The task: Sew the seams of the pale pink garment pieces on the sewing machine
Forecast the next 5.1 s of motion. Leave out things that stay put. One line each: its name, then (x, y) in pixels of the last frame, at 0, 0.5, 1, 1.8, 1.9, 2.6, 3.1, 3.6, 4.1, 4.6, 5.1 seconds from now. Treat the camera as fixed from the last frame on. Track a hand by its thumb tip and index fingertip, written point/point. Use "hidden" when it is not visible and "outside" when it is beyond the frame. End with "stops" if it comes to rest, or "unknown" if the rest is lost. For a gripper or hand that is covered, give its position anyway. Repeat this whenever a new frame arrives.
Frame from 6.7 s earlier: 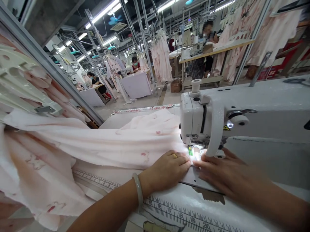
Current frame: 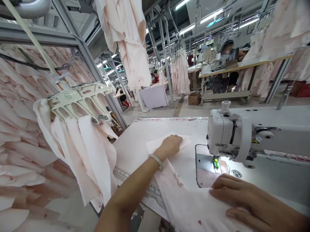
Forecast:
small curved pale pink fabric piece: (186, 197) (182, 206) (181, 200) (182, 193) (181, 191) (186, 196) (188, 196) (186, 197) (186, 197) (187, 195) (180, 181)
left hand: (179, 142)/(184, 144) (203, 192)/(213, 185) (210, 179)/(218, 179) (209, 171)/(216, 173) (210, 171)/(215, 172) (207, 170)/(217, 173) (209, 175)/(216, 177) (209, 172)/(217, 173) (203, 170)/(214, 166) (205, 169)/(214, 166) (187, 149)/(190, 144)
right hand: (229, 212)/(212, 197) (239, 204)/(225, 191) (232, 198)/(221, 182) (235, 194)/(220, 172) (234, 188)/(223, 171) (235, 186)/(222, 170) (233, 191)/(218, 167) (231, 190)/(217, 167) (232, 186)/(220, 171) (236, 197)/(240, 200) (222, 191)/(221, 182)

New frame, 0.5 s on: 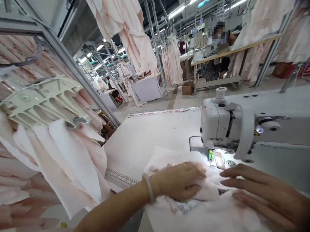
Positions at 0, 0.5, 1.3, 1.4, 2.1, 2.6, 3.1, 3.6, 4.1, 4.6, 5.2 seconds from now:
small curved pale pink fabric piece: (177, 205) (176, 199) (177, 192) (176, 189) (181, 194) (183, 195) (181, 194) (182, 194) (182, 193) (174, 179) (184, 190)
left hand: (198, 188)/(208, 180) (205, 174)/(213, 173) (204, 166)/(211, 166) (204, 165)/(210, 165) (202, 164)/(212, 166) (204, 168)/(211, 169) (203, 166)/(212, 166) (197, 163)/(208, 158) (199, 162)/(209, 158) (181, 143)/(183, 138) (206, 167)/(204, 163)
right hand: (235, 197)/(220, 184) (228, 194)/(216, 176) (230, 187)/(215, 165) (230, 180)/(218, 163) (231, 179)/(217, 163) (228, 185)/(213, 162) (226, 183)/(212, 161) (227, 178)/(215, 163) (232, 193)/(236, 193) (218, 187)/(216, 177) (223, 183)/(213, 178)

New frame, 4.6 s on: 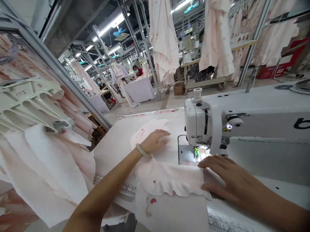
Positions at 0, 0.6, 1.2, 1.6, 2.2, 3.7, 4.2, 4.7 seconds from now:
small curved pale pink fabric piece: (162, 177) (171, 187) (175, 188) (172, 181) (176, 187) (168, 156) (164, 151) (162, 153)
left hand: (169, 142)/(172, 136) (192, 163)/(190, 160) (190, 169)/(197, 164) (188, 165)/(196, 161) (190, 174)/(194, 162) (190, 166)/(196, 168) (184, 160)/(195, 155) (184, 160)/(195, 155)
right hand: (200, 181)/(199, 172) (205, 176)/(196, 173) (211, 170)/(197, 167) (214, 169)/(199, 169) (210, 178)/(191, 169) unknown

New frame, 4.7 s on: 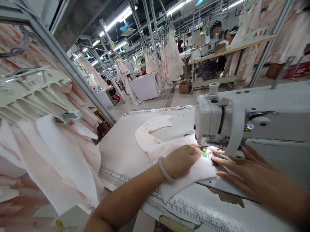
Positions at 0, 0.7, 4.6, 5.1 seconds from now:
small curved pale pink fabric piece: (167, 151) (158, 150) (139, 132) (139, 132)
large pale pink garment panel: (70, 155) (70, 155) (145, 199) (146, 178)
left hand: (191, 159)/(203, 155) (140, 150)/(140, 153) (188, 171)/(179, 172) (166, 115)/(161, 119)
right hand: (217, 173)/(210, 162) (217, 184)/(201, 171) unknown

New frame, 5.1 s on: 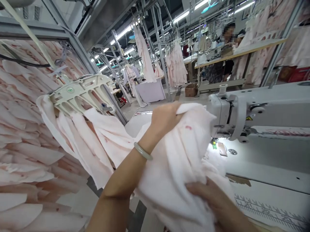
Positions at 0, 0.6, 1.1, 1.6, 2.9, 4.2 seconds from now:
large pale pink garment panel: (170, 158) (163, 169) (167, 159) (158, 150) (157, 153) (156, 153)
left hand: (183, 111)/(177, 114) (205, 150)/(207, 147) (208, 139)/(208, 141) (210, 153)/(208, 154) (214, 152)/(208, 154) (214, 151)/(209, 155)
right hand: (178, 182)/(172, 172) (233, 180)/(213, 165) (230, 164)/(218, 163) (227, 172)/(219, 178) (228, 165)/(218, 164) (227, 162)/(214, 157)

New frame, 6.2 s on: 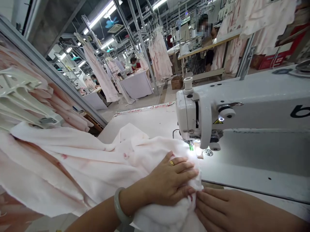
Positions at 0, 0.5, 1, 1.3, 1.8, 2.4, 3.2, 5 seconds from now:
large pale pink garment panel: (124, 164) (122, 161) (117, 164) (117, 161) (116, 163) (116, 164) (115, 163) (118, 159)
left hand: (197, 192)/(199, 173) (197, 180)/(195, 157) (176, 160)/(181, 159) (186, 159)/(179, 157) (183, 168)/(186, 170) (187, 174)/(190, 173) (184, 179)/(191, 178) (185, 162)/(194, 159)
right hand: (205, 219)/(194, 218) (205, 197)/(190, 196) (208, 198)/(193, 199) (203, 184)/(194, 183) (197, 192)/(183, 169) (205, 183)/(199, 187) (204, 162)/(196, 162) (202, 163)/(197, 161)

